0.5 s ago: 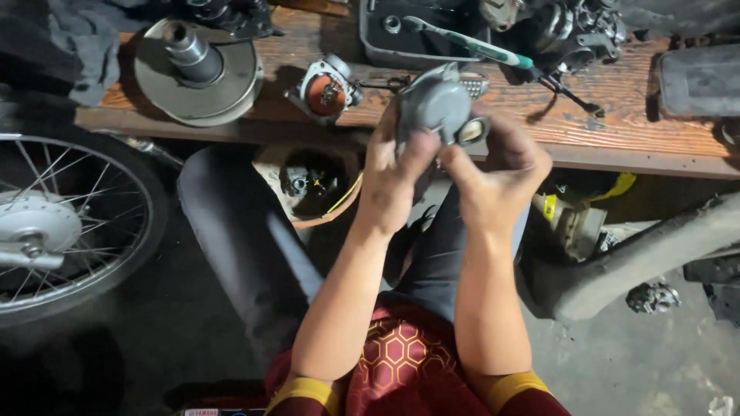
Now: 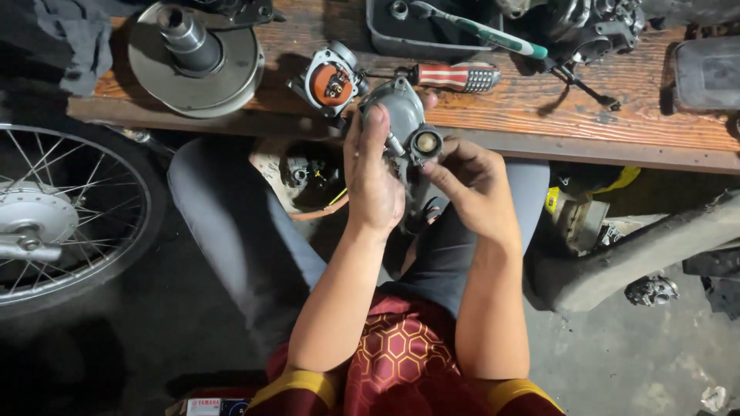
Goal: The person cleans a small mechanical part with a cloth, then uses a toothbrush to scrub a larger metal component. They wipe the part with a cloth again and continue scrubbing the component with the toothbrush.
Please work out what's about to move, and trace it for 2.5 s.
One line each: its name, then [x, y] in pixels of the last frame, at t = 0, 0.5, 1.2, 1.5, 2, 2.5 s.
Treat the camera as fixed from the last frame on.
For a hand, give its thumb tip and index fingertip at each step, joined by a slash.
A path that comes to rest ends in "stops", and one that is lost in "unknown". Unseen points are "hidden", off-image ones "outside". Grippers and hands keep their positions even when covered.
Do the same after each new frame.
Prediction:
grey metal carburetor bowl: [400, 118] [393, 115] [405, 155] [393, 164] [396, 161] [398, 153]
grey cloth: [414, 185] [444, 147] [456, 121] [427, 156] [431, 134] [466, 104]
left hand: [382, 104]/[397, 95] [357, 104]/[430, 69] [387, 132]/[400, 114] [369, 140]/[388, 123] [378, 135]/[390, 116] [386, 127]/[398, 111]
right hand: [423, 164]/[430, 165] [456, 147]/[459, 131] [459, 111]/[446, 92] [412, 171]/[400, 113] [435, 122]/[404, 116] [424, 103]/[464, 87]

